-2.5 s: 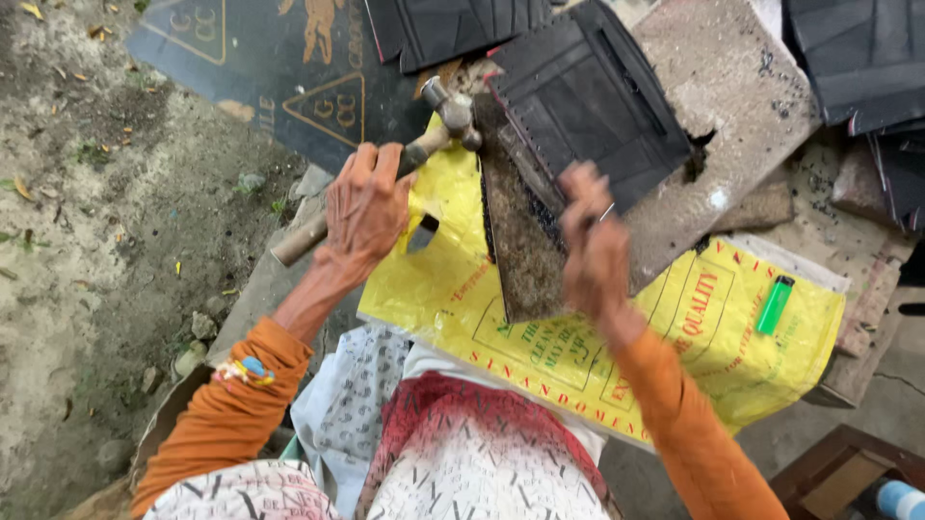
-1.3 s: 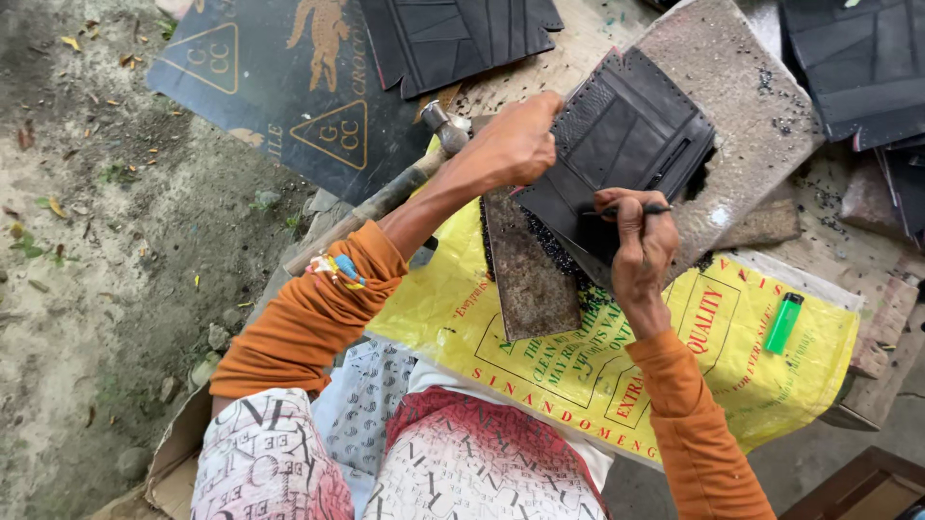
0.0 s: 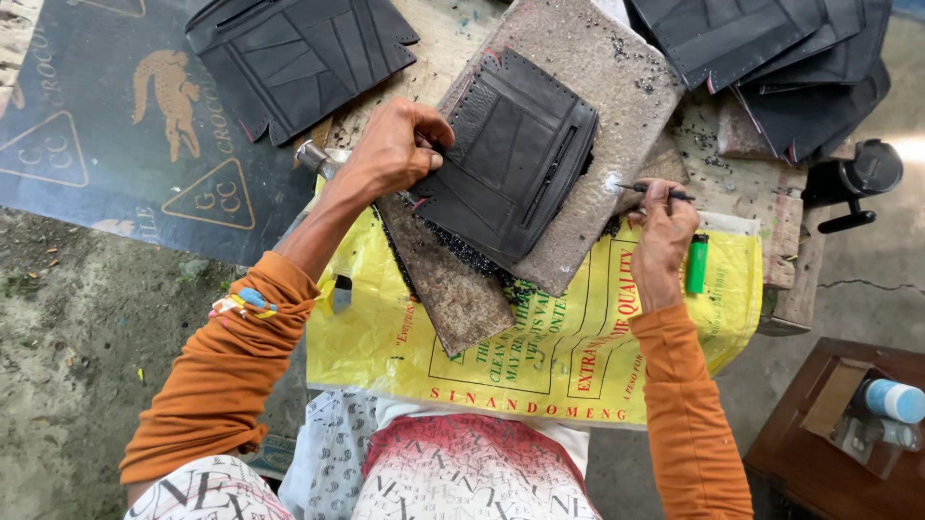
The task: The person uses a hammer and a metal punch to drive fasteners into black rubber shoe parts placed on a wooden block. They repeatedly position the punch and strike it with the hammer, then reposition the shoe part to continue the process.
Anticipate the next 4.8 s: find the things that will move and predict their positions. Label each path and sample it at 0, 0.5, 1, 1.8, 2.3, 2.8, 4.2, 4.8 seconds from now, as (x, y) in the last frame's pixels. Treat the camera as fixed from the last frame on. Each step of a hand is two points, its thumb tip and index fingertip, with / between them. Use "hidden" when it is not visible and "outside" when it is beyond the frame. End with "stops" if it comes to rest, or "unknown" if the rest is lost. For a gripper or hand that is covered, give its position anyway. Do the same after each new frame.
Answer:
ball-peen hammer with wooden handle: (312, 162) (312, 162) (312, 162) (312, 162) (312, 162) (291, 211) (385, 89) (358, 173)
thin metal punch: (655, 191) (652, 207) (524, 207) (489, 192) (446, 177) (440, 169) (433, 163) (441, 166)
black stitched panel with zipper: (506, 156) (493, 166) (486, 160) (473, 157) (464, 153) (449, 165) stops
left hand: (432, 159)/(446, 143) (445, 173)/(453, 139) (444, 130)/(456, 120) (439, 161)/(445, 141) (434, 157)/(436, 137) (325, 215)/(286, 192) (369, 148)/(356, 119) (353, 207)/(316, 208)
right hand: (665, 182)/(650, 189) (657, 195)/(645, 199) (524, 197)/(515, 202) (481, 187)/(479, 187) (430, 173)/(437, 177) (432, 167)/(432, 175) (421, 171)/(418, 166) (431, 164)/(440, 168)

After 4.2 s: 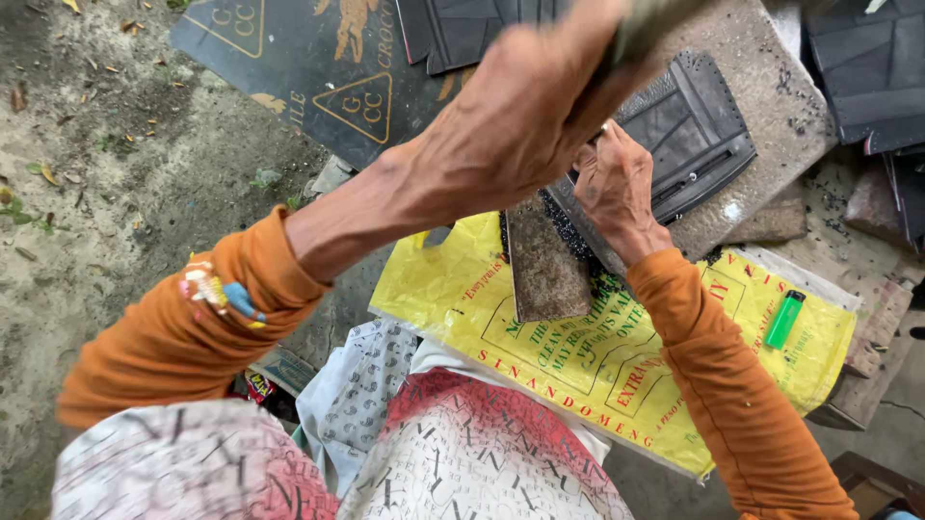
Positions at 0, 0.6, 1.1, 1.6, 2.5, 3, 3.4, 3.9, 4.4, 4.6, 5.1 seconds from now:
ball-peen hammer with wooden handle: (629, 36) (531, 117) (549, 112) (632, 28) (539, 108) (579, 131) (641, 51) (549, 116) (592, 110) (590, 135) (578, 133)
thin metal punch: (596, 136) (601, 142) (601, 143) (593, 145) (610, 145) (592, 164) (599, 149) (612, 155) (606, 157) stops
left hand: (622, 85)/(613, 52) (537, 145)/(494, 134) (553, 144)/(516, 127) (622, 75)/(603, 49) (547, 141)/(505, 127) (584, 148)/(547, 136) (647, 104)/(623, 54) (560, 143)/(516, 129) (591, 140)/(552, 129) (577, 140)/(556, 147) (575, 163)/(540, 152)
right hand: (580, 140)/(578, 134) (592, 136)/(599, 144) (585, 138)/(589, 143) (581, 139)/(586, 153) (603, 142)/(605, 151) (591, 144)/(589, 150) (584, 143)/(589, 139) (604, 149)/(606, 158) (597, 148)/(595, 160) (599, 150)/(592, 157) (589, 158)/(595, 158)

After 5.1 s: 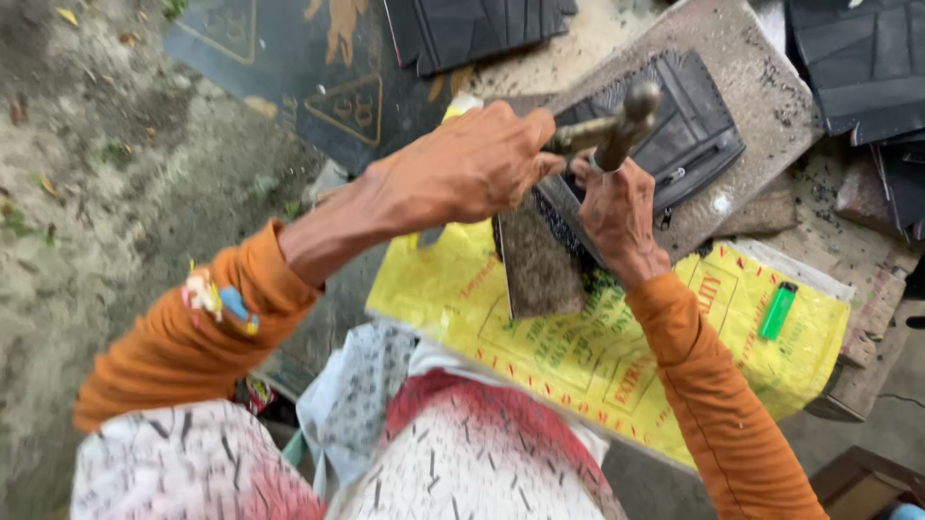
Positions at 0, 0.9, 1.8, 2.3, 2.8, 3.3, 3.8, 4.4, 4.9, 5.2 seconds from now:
ball-peen hammer with wooden handle: (561, 140) (565, 130) (631, 103) (490, 155) (503, 140) (495, 129) (525, 119) (533, 133) (515, 147) (494, 156)
left hand: (556, 170)/(522, 160) (570, 162)/(527, 147) (636, 131)/(608, 101) (499, 174)/(464, 170) (509, 158)/(476, 149) (505, 153)/(467, 147) (535, 152)/(500, 138) (546, 149)/(517, 138) (517, 172)/(482, 159) (496, 177)/(467, 167)
right hand: (573, 163)/(579, 164) (584, 164)/(587, 174) (586, 164)/(581, 163) (603, 149)/(596, 160) (590, 160)/(586, 168) (576, 160)/(577, 168) (567, 152)/(574, 160) (563, 159)/(572, 161) (571, 165)/(571, 153) (590, 149)/(588, 162)

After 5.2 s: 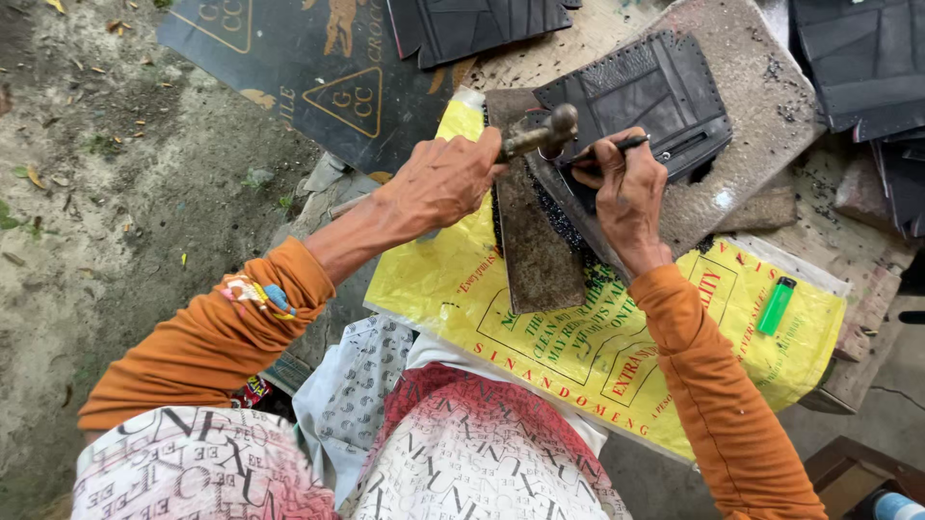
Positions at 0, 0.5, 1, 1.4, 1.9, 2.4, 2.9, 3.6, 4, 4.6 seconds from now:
ball-peen hammer with wooden handle: (506, 147) (517, 143) (521, 135) (578, 109) (526, 146) (518, 143) (516, 141) (575, 132) (578, 111) (519, 151)
thin metal punch: (610, 150) (604, 163) (596, 161) (596, 163) (603, 155) (619, 169) (611, 168) (604, 163) (598, 160) (616, 164)
left hand: (508, 170)/(478, 159) (513, 162)/(485, 150) (529, 153)/(498, 145) (588, 133)/(554, 121) (529, 172)/(492, 161) (516, 161)/(489, 149) (514, 161)/(487, 148) (584, 157)/(561, 128) (583, 140)/(549, 126) (519, 174)/(490, 167)
right hand: (603, 143)/(601, 156) (596, 158)/(593, 163) (583, 155)/(593, 168) (584, 155)/(590, 163) (586, 161)/(594, 161) (607, 162)/(604, 172) (600, 165)/(596, 171) (587, 159)/(598, 164) (590, 163)/(597, 166) (600, 156)/(609, 168)

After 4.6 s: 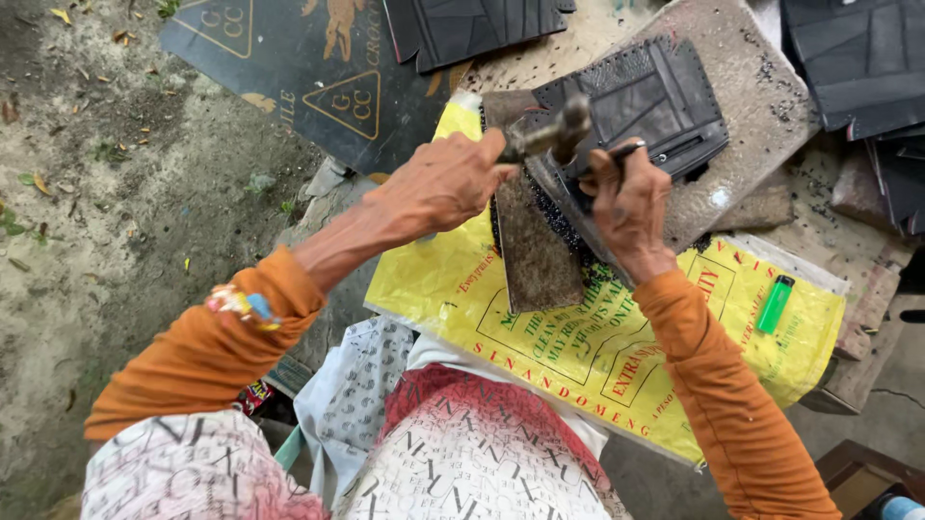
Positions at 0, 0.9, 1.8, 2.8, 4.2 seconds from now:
ball-peen hammer with wooden handle: (512, 146) (511, 150) (663, 30) (516, 154) (624, 57)
left hand: (511, 169)/(483, 163) (510, 170)/(483, 162) (651, 81)/(654, 33) (514, 173)/(483, 165) (625, 120)/(595, 98)
right hand: (594, 150)/(603, 161) (600, 159)/(601, 168) (591, 163)/(590, 163) (613, 169)/(606, 177) (595, 174)/(594, 173)

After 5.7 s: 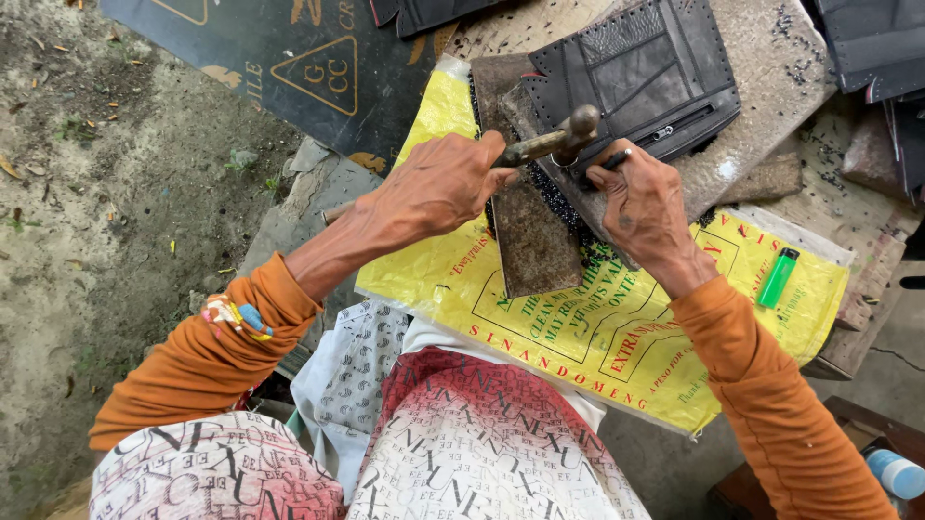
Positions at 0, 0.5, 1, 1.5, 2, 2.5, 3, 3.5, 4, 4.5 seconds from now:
ball-peen hammer with wooden handle: (513, 153) (582, 121) (598, 145) (564, 165) (401, 140) (434, 88) stops
thin metal punch: (610, 163) (606, 164) (602, 163) (600, 164) (631, 188) (690, 228) (691, 222) (684, 216) (681, 214) (674, 219)
black stitched panel with zipper: (636, 84) (636, 84) (636, 84) (636, 84) (636, 84) (670, 88) (673, 82) outside outside outside
black stitched panel with zipper: (434, 10) (434, 10) (434, 10) (434, 10) (434, 10) (434, 10) (434, 10) (434, 10) outside outside
left hand: (515, 177)/(480, 165) (571, 152)/(529, 138) (567, 168)/(538, 161) (546, 185)/(517, 176) (418, 151)/(395, 134) (617, 214)/(616, 144) (617, 149)/(646, 117) outside outside outside
right hand: (599, 163)/(599, 165) (591, 169)/(600, 165) (594, 170)/(594, 156) (595, 169)/(598, 166) (622, 183)/(615, 166) (714, 218)/(688, 218) (705, 212)/(684, 216) (697, 209)/(671, 211) (689, 205)/(666, 208) (685, 211)/(661, 214)

